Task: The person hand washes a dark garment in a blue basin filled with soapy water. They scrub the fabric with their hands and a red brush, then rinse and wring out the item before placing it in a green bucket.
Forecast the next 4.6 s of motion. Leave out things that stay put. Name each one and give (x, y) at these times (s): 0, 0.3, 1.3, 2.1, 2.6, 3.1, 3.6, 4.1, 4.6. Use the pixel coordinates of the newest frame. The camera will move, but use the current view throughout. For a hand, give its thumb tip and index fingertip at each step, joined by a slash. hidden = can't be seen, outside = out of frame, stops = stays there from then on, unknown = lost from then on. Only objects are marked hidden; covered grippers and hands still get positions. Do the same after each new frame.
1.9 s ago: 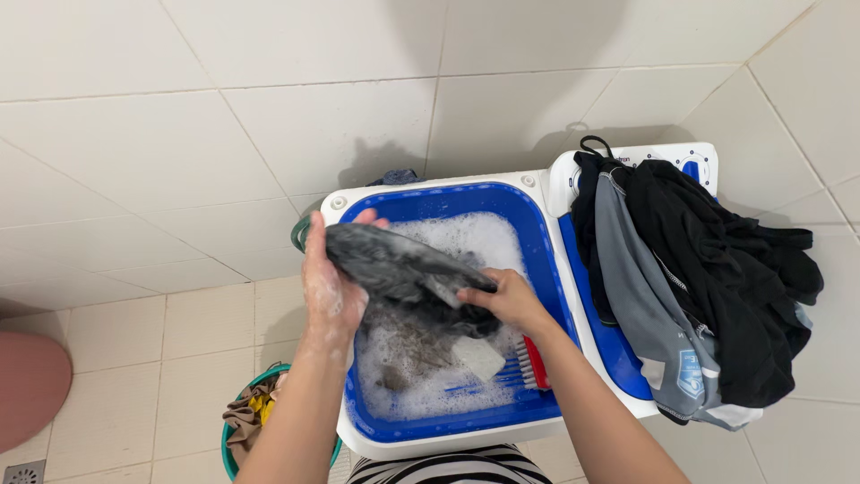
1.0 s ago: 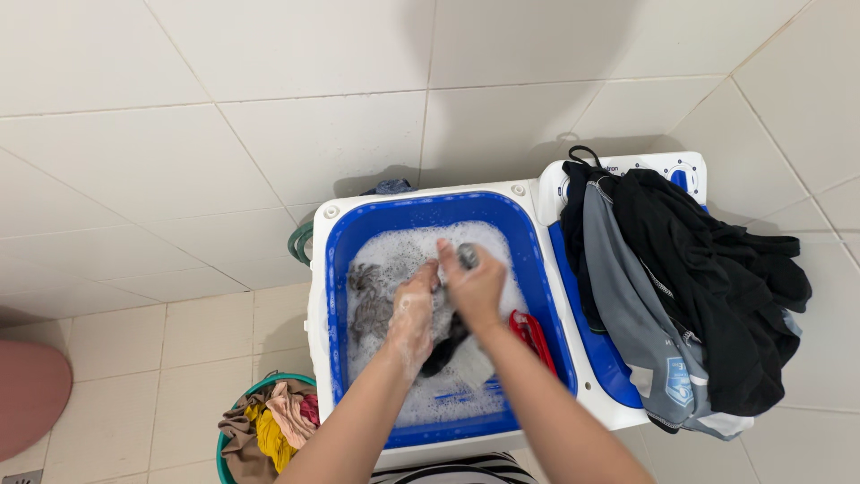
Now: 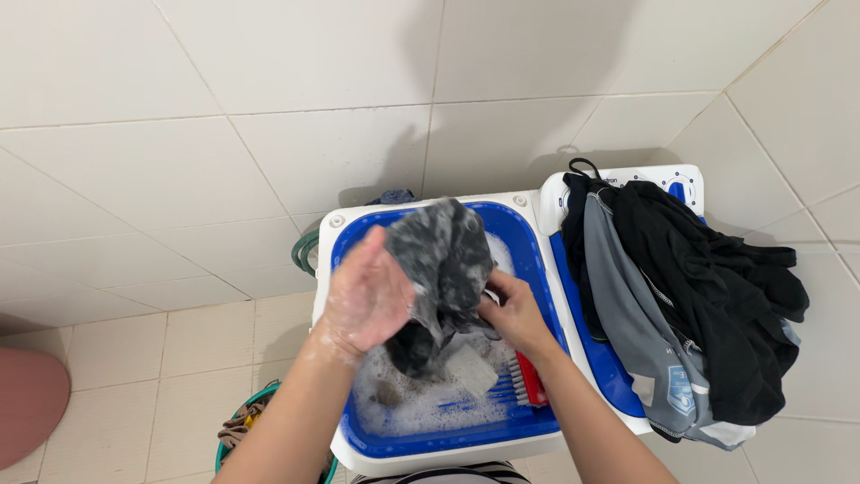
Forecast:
wet dark gray garment: (437, 276) (422, 280) (403, 302) (423, 307) (428, 308) (427, 301) (435, 276) (424, 301) (403, 309)
left hand: (367, 234)/(408, 260) (305, 231)/(373, 233) (417, 287)/(418, 281) (376, 280)/(397, 274) (392, 272)/(401, 273) (404, 253)/(421, 256) (376, 234)/(405, 228) (381, 240)/(396, 241) (430, 288)/(450, 292)
right hand: (466, 298)/(463, 285) (515, 263)/(500, 269) (417, 288)/(414, 306) (494, 239)/(481, 236) (489, 224)/(473, 228) (484, 239)/(466, 256) (517, 246)/(501, 249) (462, 328)/(467, 319) (438, 246)/(438, 275)

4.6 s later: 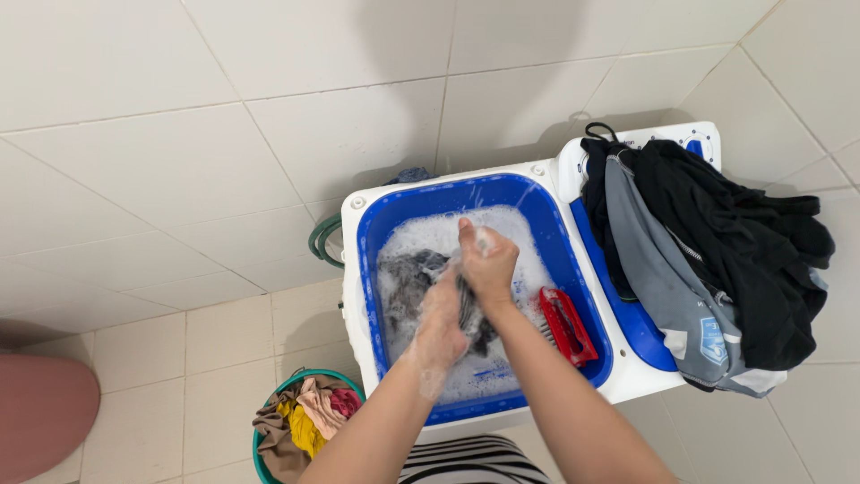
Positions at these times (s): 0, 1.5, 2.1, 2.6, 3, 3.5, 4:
wet dark gray garment: (430, 285) (448, 256) (465, 257) (467, 252) (432, 267) (432, 276) (477, 280)
left hand: (453, 264)/(472, 266) (409, 232)/(424, 253) (449, 244)/(468, 252) (352, 220)/(395, 213) (453, 274)/(445, 274) (397, 265)/(412, 283) (485, 205)/(475, 213)
right hand: (462, 220)/(463, 248) (430, 288)/(436, 285) (445, 265)/(461, 287) (594, 165)/(587, 202) (451, 275)/(457, 236) (400, 302)/(410, 313) (535, 268)/(549, 254)

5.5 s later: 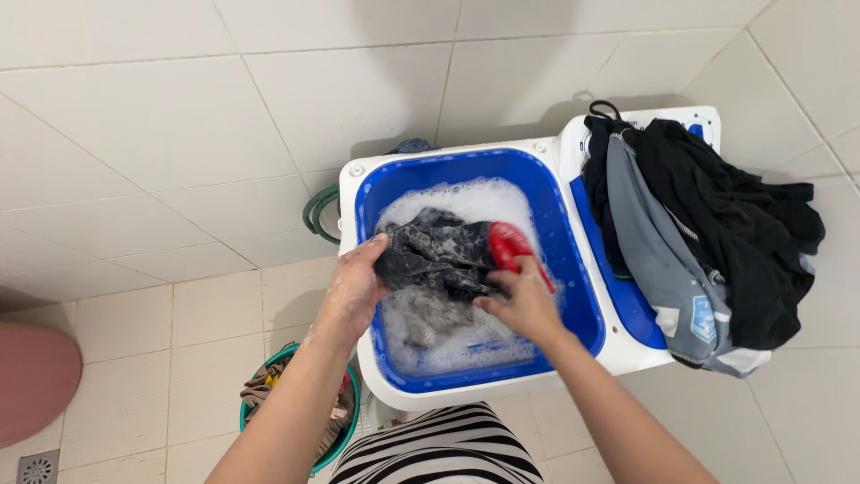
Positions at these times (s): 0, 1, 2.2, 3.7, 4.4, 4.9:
wet dark gray garment: (437, 258) (439, 268) (446, 274) (421, 285) stops
red scrub brush: (516, 255) (479, 209) (451, 251) (434, 256) (459, 236) (495, 239)
left hand: (381, 234)/(398, 238) (392, 277)/(405, 283) (388, 276)/(419, 269) (363, 274)/(405, 264) (355, 278)/(396, 273) (403, 283)/(414, 287)
right hand: (479, 300)/(491, 275) (470, 218)/(483, 208) (435, 274)/(458, 256) (423, 258)/(445, 257) (449, 234)/(473, 241) (487, 237)/(514, 247)

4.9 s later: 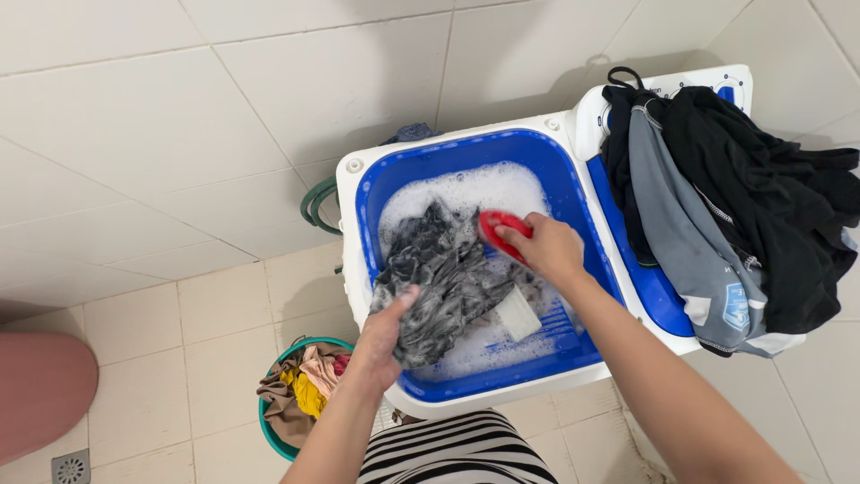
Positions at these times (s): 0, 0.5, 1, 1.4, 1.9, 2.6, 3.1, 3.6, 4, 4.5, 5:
wet dark gray garment: (437, 285) (459, 255) (459, 263) (462, 270) (457, 272) (444, 279) (448, 283) (451, 296) (451, 276) (454, 283) (433, 284)
red scrub brush: (507, 234) (519, 213) (554, 226) (509, 216) (488, 235) (474, 220) (444, 221) (420, 250) (474, 211) (520, 229) (493, 275)
left hand: (413, 291)/(425, 292) (432, 213)/(454, 214) (419, 266)/(420, 260) (447, 239)/(430, 243) (432, 246)/(433, 247) (401, 282)/(423, 281) (395, 274)/(429, 271) (396, 282)/(418, 281) (424, 264)/(428, 278) (435, 243)/(430, 231) (384, 274)/(370, 264)
right hand: (498, 232)/(527, 238) (517, 251)/(525, 226) (553, 255)/(561, 243) (504, 249)/(514, 228) (492, 255)/(497, 244) (461, 224)/(493, 222) (437, 223)/(468, 222) (421, 248)/(443, 246) (464, 203)/(491, 206) (510, 252)/(517, 237) (493, 310)/(497, 285)

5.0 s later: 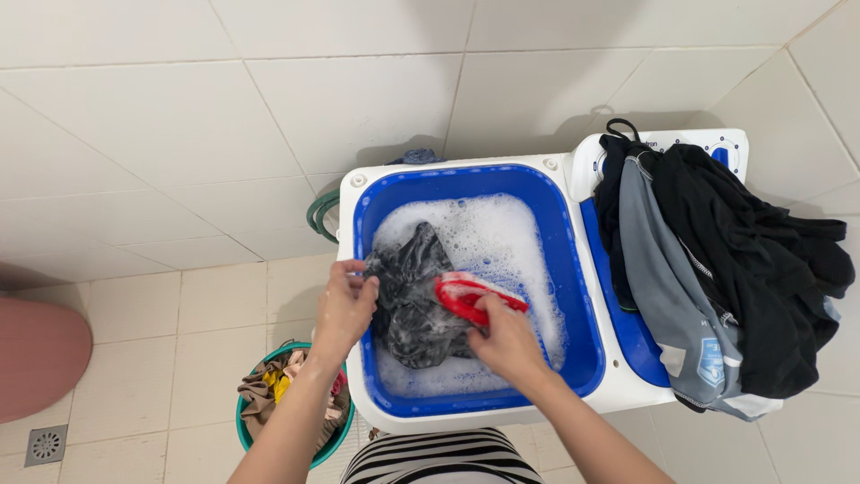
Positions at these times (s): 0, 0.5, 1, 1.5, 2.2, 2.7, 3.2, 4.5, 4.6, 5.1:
wet dark gray garment: (417, 298) (425, 307) (434, 304) (447, 249) (449, 281) (445, 288) (450, 286) (448, 286) (452, 285) (472, 266)
red scrub brush: (477, 298) (502, 311) (525, 274) (527, 259) (481, 214) (452, 248) (416, 275) (497, 243) (508, 248) (576, 224)
left hand: (371, 281)/(360, 269) (415, 286)/(395, 296) (403, 214)/(414, 227) (396, 255)/(403, 255) (399, 282)/(406, 294) (390, 304)/(404, 298) (392, 303)/(412, 296) (438, 299)/(398, 306) (442, 278)/(413, 286) (411, 230)/(438, 228)
right hand: (471, 333)/(480, 309) (498, 346)/(510, 329) (516, 307)/(525, 291) (533, 295)/(538, 277) (482, 219)/(491, 217) (446, 242)/(475, 244) (420, 272)/(440, 274) (490, 228)/(513, 243) (506, 248)/(514, 254) (560, 270)/(574, 242)

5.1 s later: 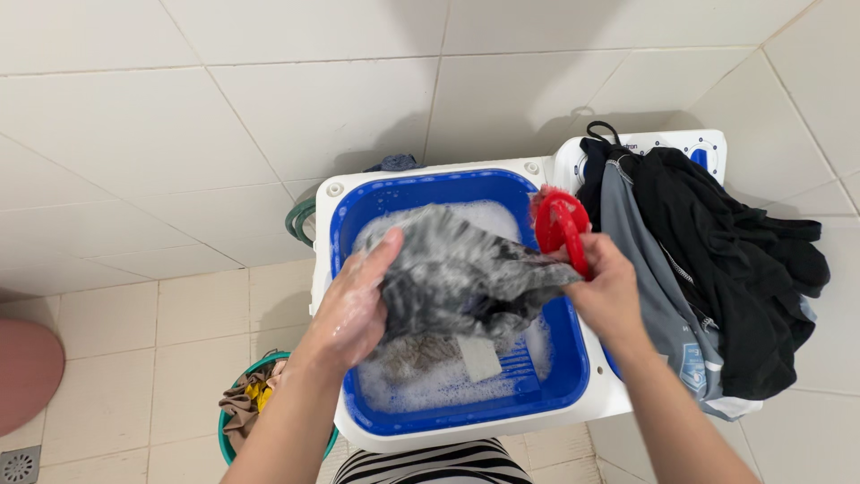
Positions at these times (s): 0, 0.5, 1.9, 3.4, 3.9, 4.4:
wet dark gray garment: (454, 276) (429, 313) (428, 304) (428, 312) (433, 302) (423, 283)
red scrub brush: (560, 229) (476, 226) (461, 248) (405, 307) (511, 270) (503, 241)
left hand: (386, 242)/(417, 237) (394, 301)/(375, 316) (355, 289)/(381, 294) (367, 306)/(375, 310) (419, 269)/(427, 281) (384, 289)/(398, 289)
right hand: (545, 277)/(559, 247) (479, 234)/(481, 221) (446, 246)/(477, 239) (392, 317)/(421, 300) (513, 260)/(520, 250) (507, 231)/(513, 226)

